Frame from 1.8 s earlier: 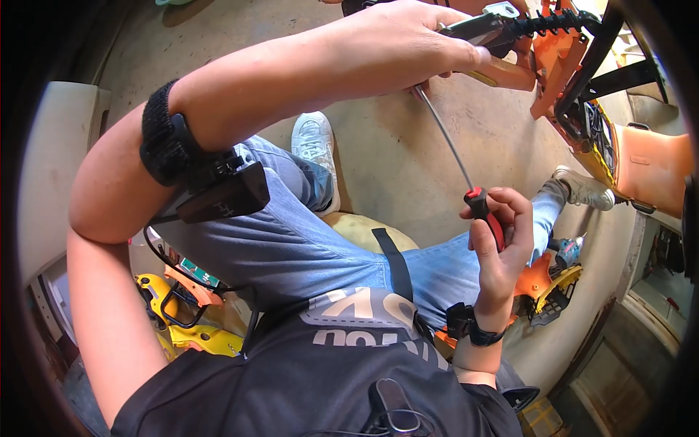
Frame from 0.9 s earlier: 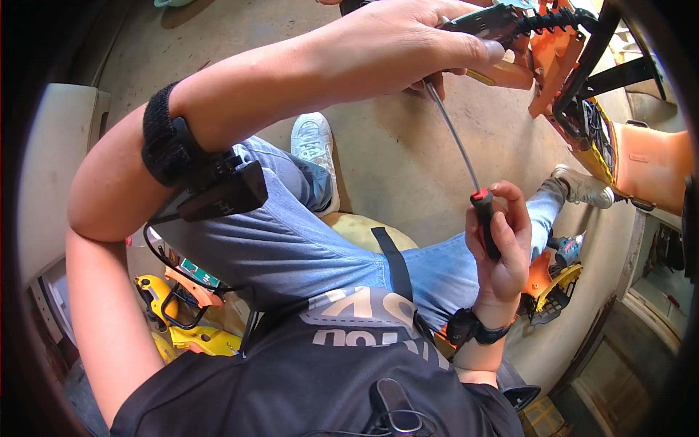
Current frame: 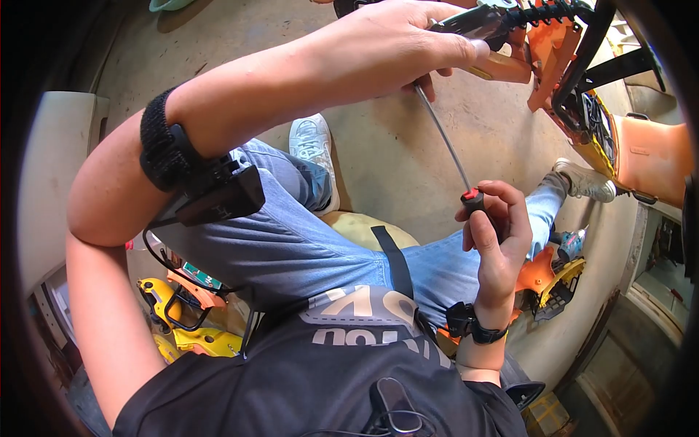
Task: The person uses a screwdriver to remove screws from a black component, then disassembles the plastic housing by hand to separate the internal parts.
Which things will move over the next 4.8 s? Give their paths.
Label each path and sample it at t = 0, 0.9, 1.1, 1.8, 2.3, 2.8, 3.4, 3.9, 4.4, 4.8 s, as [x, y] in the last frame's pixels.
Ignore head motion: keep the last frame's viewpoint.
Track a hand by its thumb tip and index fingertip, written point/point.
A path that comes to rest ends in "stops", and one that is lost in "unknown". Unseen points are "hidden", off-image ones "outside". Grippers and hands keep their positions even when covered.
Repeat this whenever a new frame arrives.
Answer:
red and black screwdriver: [472, 198] [474, 197] [477, 196] [480, 199] [472, 168] [424, 163] [425, 159] [426, 161] [425, 162] [433, 157]
black oval display housing: [470, 24] [473, 26] [473, 24] [480, 23] [416, 40] [418, 43] [416, 44] [404, 43] stops
left hand: [506, 48]/[503, 50] [539, 77]/[532, 50] [521, 50]/[527, 39] [527, 71]/[542, 38] outside/[473, 4] outside/[471, 13] outside/[464, 20] outside/[451, 19] outside/[445, 25] outside/[450, 19]
right hand: [478, 211]/[485, 180] [476, 214]/[484, 178] [482, 213]/[483, 179] [494, 214]/[486, 178] [477, 181]/[477, 159] [425, 170]/[429, 158] [424, 166]/[427, 154] [425, 167]/[429, 158] [425, 168]/[428, 158] [431, 166]/[435, 156]

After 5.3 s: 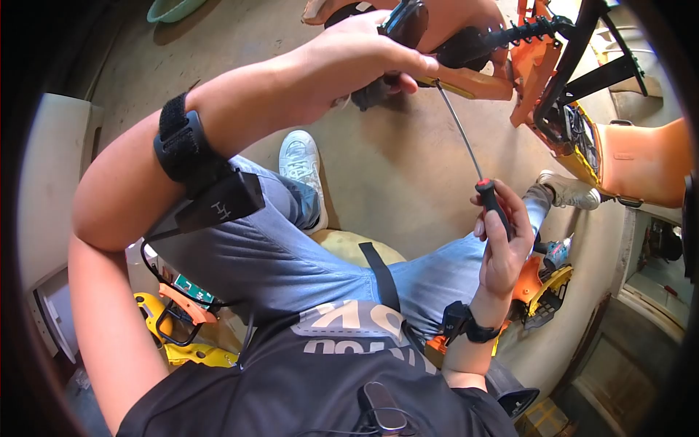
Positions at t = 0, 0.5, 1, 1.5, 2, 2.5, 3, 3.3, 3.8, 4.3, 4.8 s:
red and black screwdriver: [484, 187] [490, 197] [487, 199] [514, 222] [515, 228] [514, 228] [507, 227] [517, 217] [500, 239] [485, 235] [480, 233]
black oval display housing: [399, 33] [413, 34] [415, 35] [436, 37] [446, 44] [446, 41] [444, 36] [407, 40] [400, 36] [401, 65] [398, 74]
small dark screw: [437, 83] [446, 77] [442, 84] [457, 87] [464, 103] [464, 105] [468, 101] [489, 75] [414, 115] [382, 122] [376, 128]
left hand: [443, 61]/[430, 57] [454, 72]/[437, 54] [451, 74]/[434, 54] [459, 89]/[458, 53] [459, 104]/[473, 62] [470, 103]/[473, 62] [475, 95]/[472, 57] outside/[460, 35] outside/[436, 56] [467, 14]/[442, 61] [474, 28]/[439, 67]
right hand: [490, 214]/[494, 183] [496, 229]/[501, 195] [494, 230]/[500, 196] [523, 258]/[527, 218] [527, 259]/[530, 222] [526, 259]/[529, 222] [519, 258]/[520, 218] [528, 257]/[526, 212] [514, 280]/[515, 233] [499, 270]/[501, 231] [495, 271]/[496, 228]

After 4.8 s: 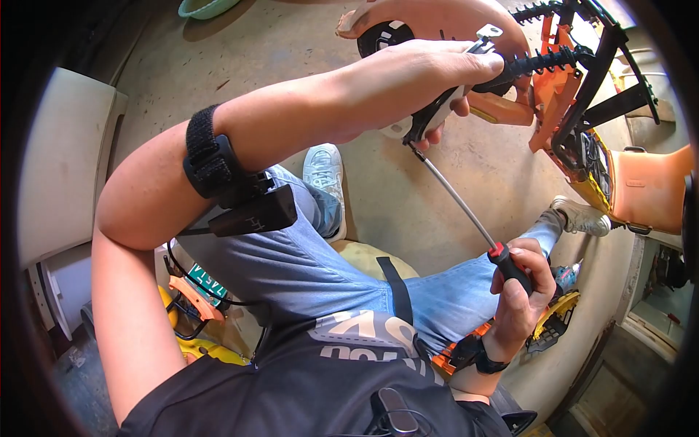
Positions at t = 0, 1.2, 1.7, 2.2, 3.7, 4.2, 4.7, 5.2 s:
red and black screwdriver: [498, 252] [514, 229] [513, 226] [507, 227] stops
left hand: [511, 67]/[474, 96] [495, 66]/[471, 75] [493, 69]/[471, 79] [488, 70]/[467, 81] [490, 74]/[464, 88] [490, 74]/[460, 90] [489, 75]/[460, 90] [486, 78]/[462, 91]
right hand: [510, 287]/[513, 248] [567, 264]/[561, 217] [562, 260]/[557, 215] [552, 263]/[549, 219] [554, 266]/[548, 215] [552, 262]/[547, 217] [548, 272]/[547, 218] [551, 271]/[547, 219]

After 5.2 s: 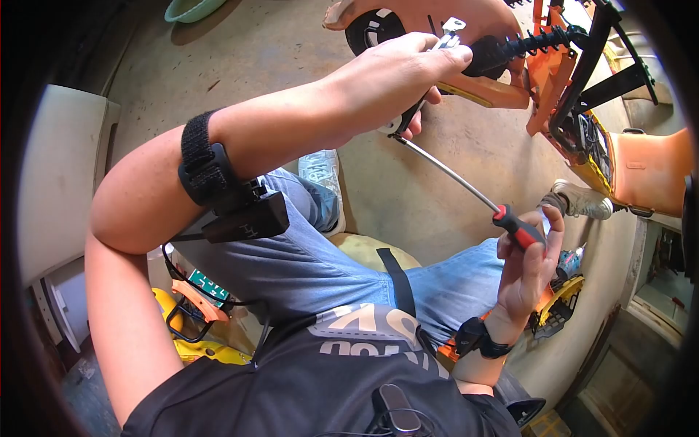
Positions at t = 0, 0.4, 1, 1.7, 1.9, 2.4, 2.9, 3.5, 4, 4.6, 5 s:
red and black screwdriver: [502, 215] [499, 215] [500, 217] [496, 213] [499, 215] [499, 218] [497, 223] [488, 228] [482, 232] [504, 235] [539, 383]
black oval display housing: [426, 83] [422, 83] [424, 86] [420, 91] [423, 92] [423, 96] [421, 97] [411, 109] [417, 118] [440, 96] [436, 66]
small dark screw: [396, 137] [393, 135] [395, 138] [388, 136] [390, 136] [391, 139] [393, 144] [385, 151] hidden hidden hidden
left hand: [475, 57]/[452, 74] [473, 55]/[449, 73] [474, 60]/[450, 77] [476, 61]/[448, 79] [478, 63]/[449, 81] [478, 67]/[451, 85] [473, 68]/[451, 81] [463, 80]/[443, 86] [471, 93]/[447, 93] [481, 86]/[455, 75] [475, 42]/[451, 52]
right hand: [555, 258]/[549, 203] [548, 260]/[545, 198] [548, 249]/[537, 205] [553, 242]/[537, 200] [549, 253]/[541, 206] [546, 253]/[545, 210] [547, 252]/[528, 219] [536, 251]/[513, 228] [518, 253]/[500, 232] [537, 257]/[524, 236] outside/[615, 367]

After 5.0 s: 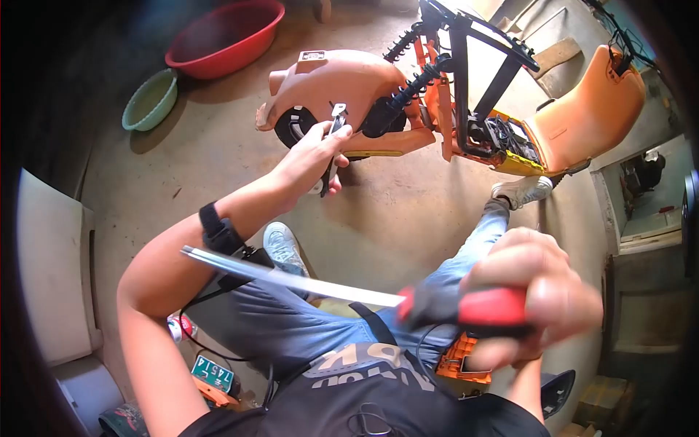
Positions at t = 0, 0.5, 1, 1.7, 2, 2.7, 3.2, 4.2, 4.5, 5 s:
red and black screwdriver: [413, 305] outside outside [498, 65] [419, 104] [397, 110] [393, 110] [386, 136] [405, 141] [408, 146]
black oval display housing: [332, 151] [380, 122] [389, 127] [331, 113] [349, 115] [312, 138] [299, 143] [293, 150] [301, 153] [313, 161]
left hand: [349, 125]/[343, 134] [400, 114]/[383, 111] [405, 125]/[389, 130] [327, 82]/[358, 97] [348, 110]/[362, 98] [305, 106]/[332, 123] [326, 144]/[310, 127] [327, 159]/[308, 132] [330, 163]/[313, 130] [342, 181]/[332, 149]
right hand: [478, 365]/[488, 279] outside/[412, 409] outside [556, 114]/[496, 72] [429, 136]/[402, 121] [412, 129]/[386, 124] [407, 132]/[383, 124] [369, 157]/[378, 157] [375, 155]/[389, 165] [378, 147]/[393, 168]

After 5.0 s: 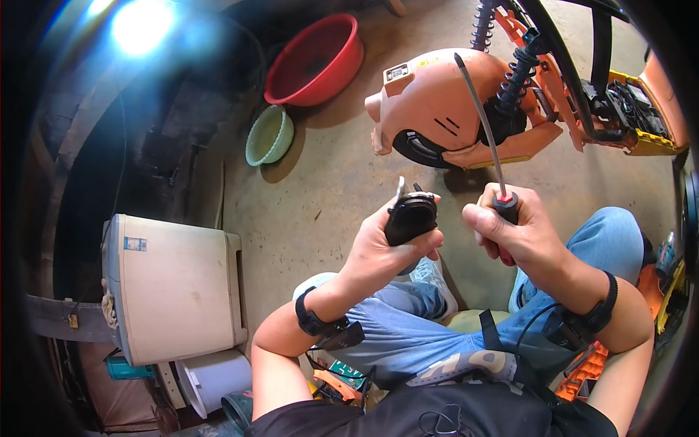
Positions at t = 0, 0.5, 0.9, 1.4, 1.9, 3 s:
red and black screwdriver: [505, 200] [494, 208] [487, 217] [525, 181] [541, 169] [547, 171]
black oval display housing: [411, 221] [434, 246] [439, 252] [436, 227] [444, 201] [448, 206]
left hand: [440, 242]/[433, 199] [432, 262]/[449, 206] [445, 274]/[457, 215] [368, 184]/[395, 188] [405, 227]/[404, 183] [415, 245]/[416, 211]
right hand: [466, 212]/[491, 228] [457, 232]/[453, 210] [457, 234]/[459, 226] [486, 190]/[480, 195] [511, 165]/[494, 175] [513, 169]/[496, 162]

